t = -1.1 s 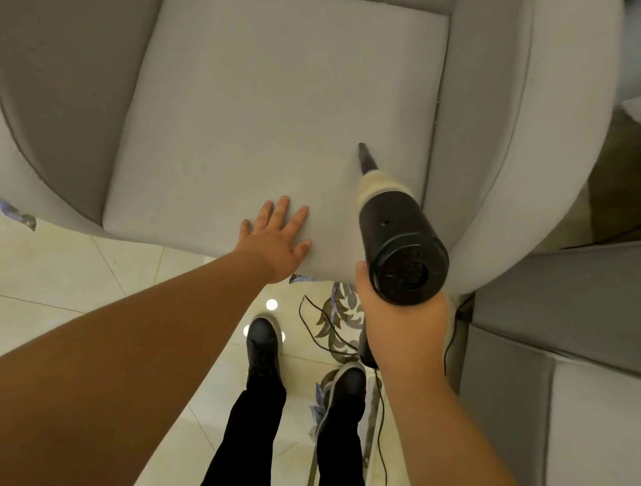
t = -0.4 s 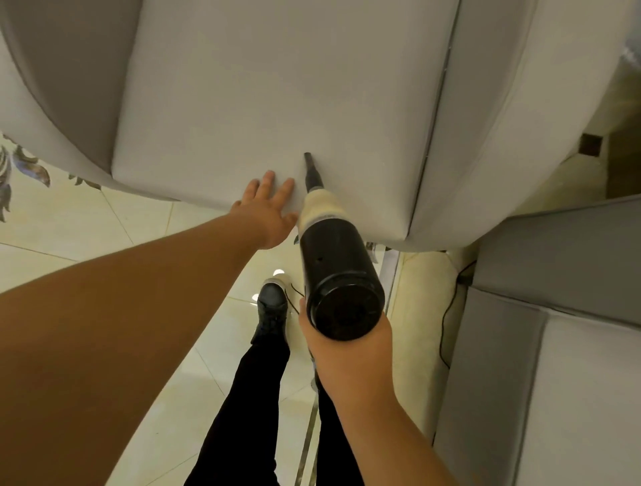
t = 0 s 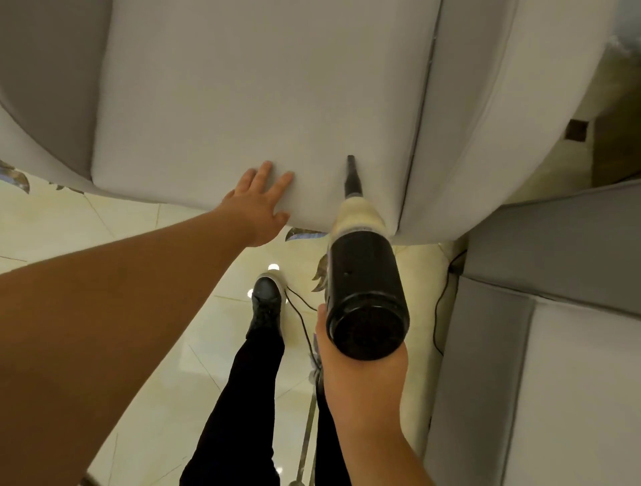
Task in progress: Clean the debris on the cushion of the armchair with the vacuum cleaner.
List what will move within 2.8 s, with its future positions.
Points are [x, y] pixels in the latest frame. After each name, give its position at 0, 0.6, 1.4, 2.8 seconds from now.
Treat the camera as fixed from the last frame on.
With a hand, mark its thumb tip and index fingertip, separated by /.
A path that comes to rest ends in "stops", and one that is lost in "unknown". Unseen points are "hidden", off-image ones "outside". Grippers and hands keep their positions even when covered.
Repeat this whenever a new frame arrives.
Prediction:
black handheld vacuum cleaner: [357, 230] [403, 175] [514, 62] outside
left hand: [286, 209]/[287, 168] [329, 199]/[342, 144] [325, 122]/[339, 79] outside

